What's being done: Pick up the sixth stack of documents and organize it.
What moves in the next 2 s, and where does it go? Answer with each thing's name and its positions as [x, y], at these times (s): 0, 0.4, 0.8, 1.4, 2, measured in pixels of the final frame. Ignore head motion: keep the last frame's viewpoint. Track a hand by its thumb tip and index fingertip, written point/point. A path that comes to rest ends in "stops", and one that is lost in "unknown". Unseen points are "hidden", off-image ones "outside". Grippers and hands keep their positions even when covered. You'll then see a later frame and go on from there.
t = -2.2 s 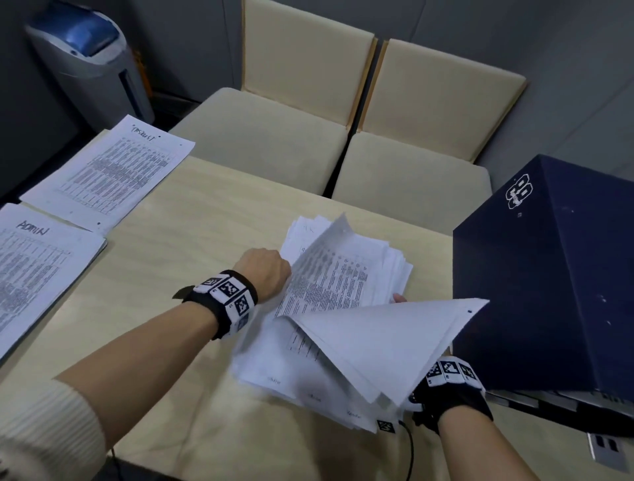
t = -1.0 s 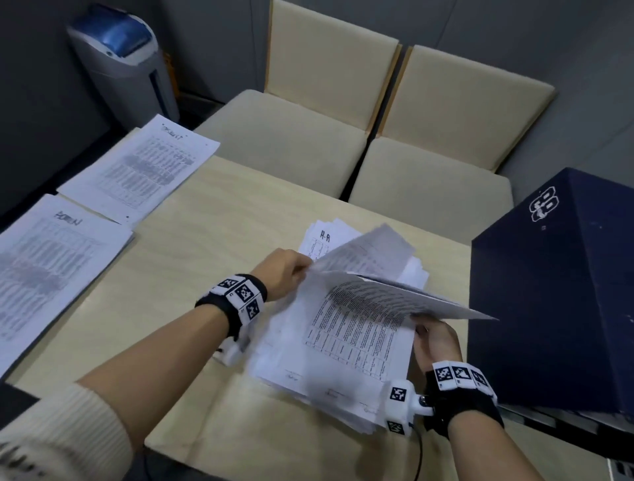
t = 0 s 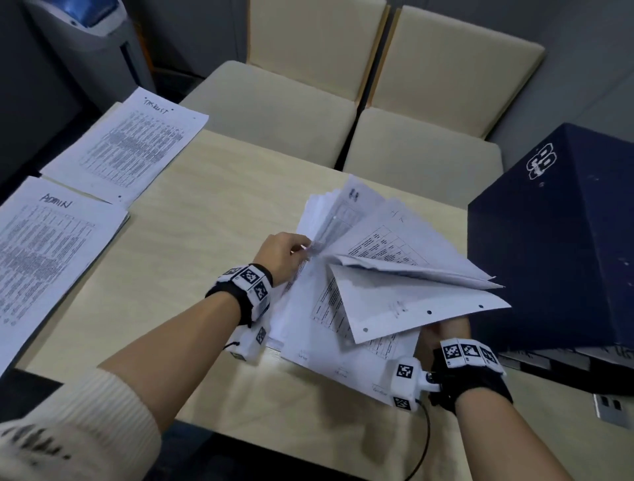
left hand: [304, 251]/[306, 256] [295, 261]/[310, 258] [314, 252]/[295, 248] [318, 247]/[315, 255] [308, 253]/[296, 252]
right hand: [425, 307]/[450, 296] [421, 307]/[423, 295] [421, 298]/[421, 292] [420, 287]/[420, 277] [422, 291]/[433, 282]

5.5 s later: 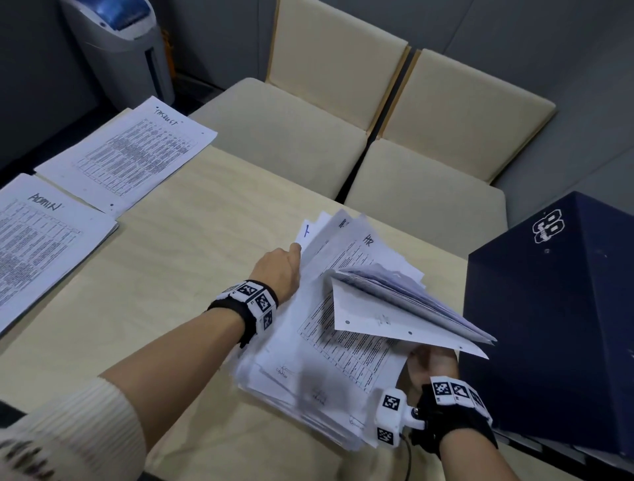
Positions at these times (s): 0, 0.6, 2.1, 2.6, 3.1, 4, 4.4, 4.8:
thick stack of HR documents: [365, 332] [359, 331] [343, 344] [341, 340] [337, 326] [344, 346] [339, 335] [361, 280]
sheet marked H.R. in blue: [306, 232] [306, 232] [306, 232] [306, 232] [306, 232] [287, 241] [291, 181] [336, 125]
left hand: [294, 263]/[291, 256] [297, 305]/[299, 288] [275, 277]/[294, 277] [300, 269]/[288, 265] [280, 283]/[302, 277] [261, 250]/[250, 261] [241, 149]/[245, 156] [270, 128]/[276, 145]
right hand: [431, 344]/[422, 329] [415, 333]/[408, 326] [404, 326]/[403, 313] [410, 317]/[423, 315] [398, 318]/[394, 318] [402, 345]/[402, 346] [418, 331]/[414, 327] [444, 262]/[427, 270]

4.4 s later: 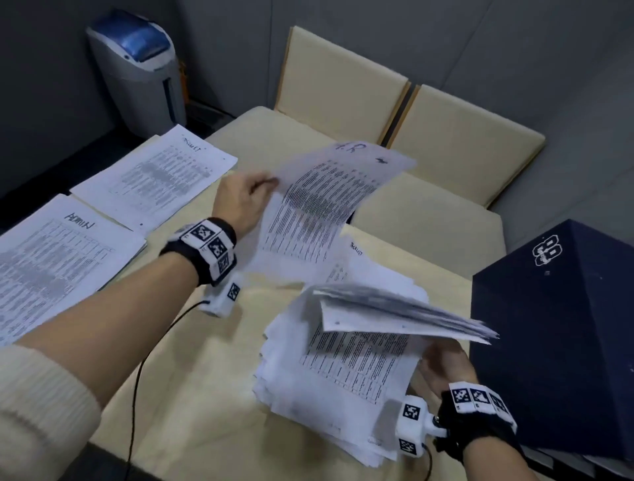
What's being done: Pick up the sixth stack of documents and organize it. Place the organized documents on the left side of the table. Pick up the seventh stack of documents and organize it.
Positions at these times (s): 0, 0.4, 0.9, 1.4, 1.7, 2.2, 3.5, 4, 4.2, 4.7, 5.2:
thick stack of HR documents: [357, 352] [385, 296] [430, 259] [433, 261] [428, 246] [354, 207] [243, 222] stops
sheet marked H.R. in blue: [317, 208] [364, 163] hidden hidden hidden hidden hidden hidden hidden hidden hidden
sheet marked Tasklist: [362, 270] [362, 270] [362, 270] [362, 270] [362, 270] [362, 270] [362, 270] [345, 329] [349, 342] [364, 366] [368, 328]
left hand: [275, 180]/[276, 186] [309, 165]/[312, 179] [366, 220]/[358, 217] [385, 270]/[369, 233] [377, 233]/[354, 210] [287, 233]/[274, 237] [241, 278]/[247, 237] [321, 296]/[307, 292] [315, 301]/[309, 286] [315, 302]/[304, 298] [324, 280]/[310, 304]
right hand: [430, 349]/[428, 344] [458, 282]/[442, 290] [473, 251]/[479, 241] [484, 254]/[482, 252] [463, 270]/[468, 270] [371, 230]/[379, 241] [372, 322]/[374, 320] [384, 332]/[399, 335] [380, 332]/[397, 337] [414, 372]/[406, 358] [413, 334]/[411, 324]

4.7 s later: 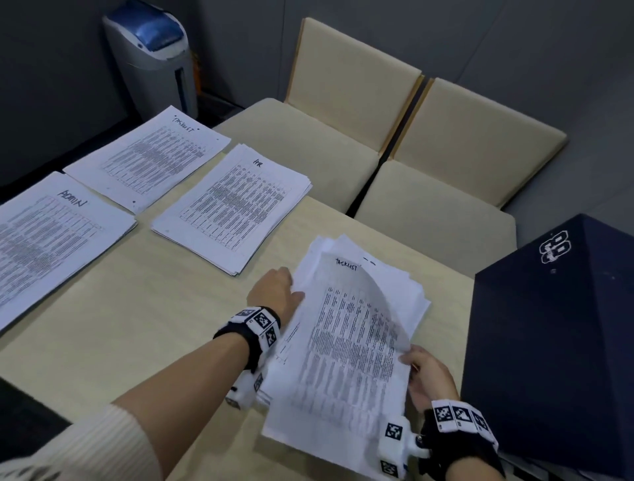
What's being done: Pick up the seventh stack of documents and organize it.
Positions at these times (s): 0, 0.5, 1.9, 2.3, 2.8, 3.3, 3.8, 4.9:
sheet marked Tasklist: [347, 357] [352, 318] [118, 156] [160, 160] [153, 161] stops
thin bunch of HR sheets: hidden hidden [341, 309] [341, 309] [341, 309] [341, 309] [352, 348] [360, 336]
left hand: [302, 289]/[291, 285] [309, 266]/[295, 290] [80, 147]/[84, 153] [116, 136]/[109, 140] [194, 193]/[192, 195] [302, 286]/[305, 277] [312, 299]/[301, 286] [318, 296]/[311, 290]
right hand: [402, 368]/[395, 353] [403, 328]/[402, 317] [279, 321]/[299, 331] [199, 308]/[209, 331] [316, 328]/[313, 355] [387, 347]/[398, 359] [396, 348]/[406, 365] [400, 344]/[397, 343]

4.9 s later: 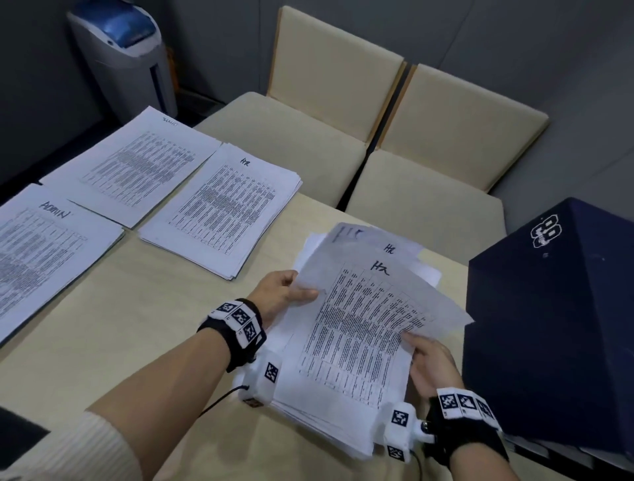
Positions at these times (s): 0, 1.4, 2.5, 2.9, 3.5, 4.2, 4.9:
thin bunch of HR sheets: [362, 332] [368, 329] [242, 195] [217, 209] [211, 210] stops
bunch of IT sheets: hidden hidden [334, 317] [334, 317] [344, 322] [379, 331] [369, 337]
left hand: [318, 296]/[310, 290] [304, 303]/[325, 294] [188, 198]/[188, 210] [176, 195]/[160, 195] [311, 292]/[306, 286] [305, 299]/[294, 302] [307, 312]/[321, 311]
right hand: [401, 337]/[398, 336] [413, 326]/[410, 318] [346, 278]/[350, 280] [366, 339]/[370, 335] [380, 344]/[402, 349] [423, 364]/[423, 357] [403, 343]/[411, 333]

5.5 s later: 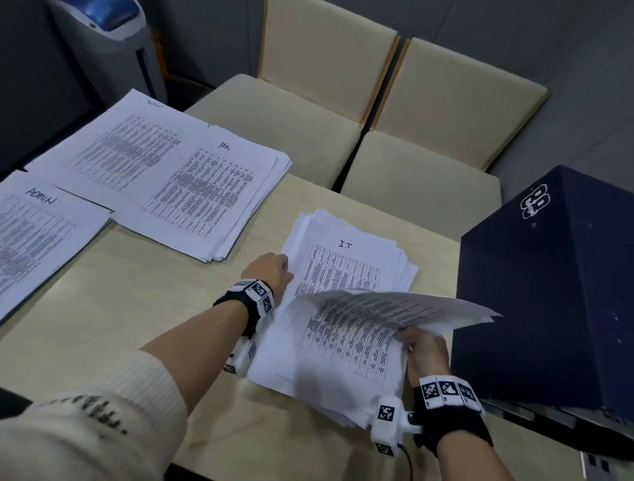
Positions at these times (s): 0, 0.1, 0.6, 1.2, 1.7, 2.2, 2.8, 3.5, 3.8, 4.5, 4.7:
bunch of IT sheets: [355, 332] [350, 329] [343, 332] [352, 307] [356, 300] [361, 277] [351, 316] [357, 311] [338, 323] [390, 287] [394, 220]
left hand: [290, 270]/[282, 273] [281, 262]/[277, 270] [288, 278]/[285, 282] [282, 240]/[274, 252] [306, 259]/[290, 268] [308, 236]/[305, 248] [310, 258]/[284, 256] [289, 260]/[308, 255] [301, 287]/[315, 285] [337, 293]/[337, 261] [341, 261]/[314, 238]
right hand: [398, 337]/[396, 330] [393, 332]/[394, 323] [386, 343]/[383, 336] [389, 317]/[403, 312] [402, 294]/[404, 291] [393, 279]/[399, 281] [404, 322]/[407, 320] [404, 325]/[398, 323] [392, 320]/[392, 307] [442, 279]/[429, 268] [436, 242]/[438, 229]

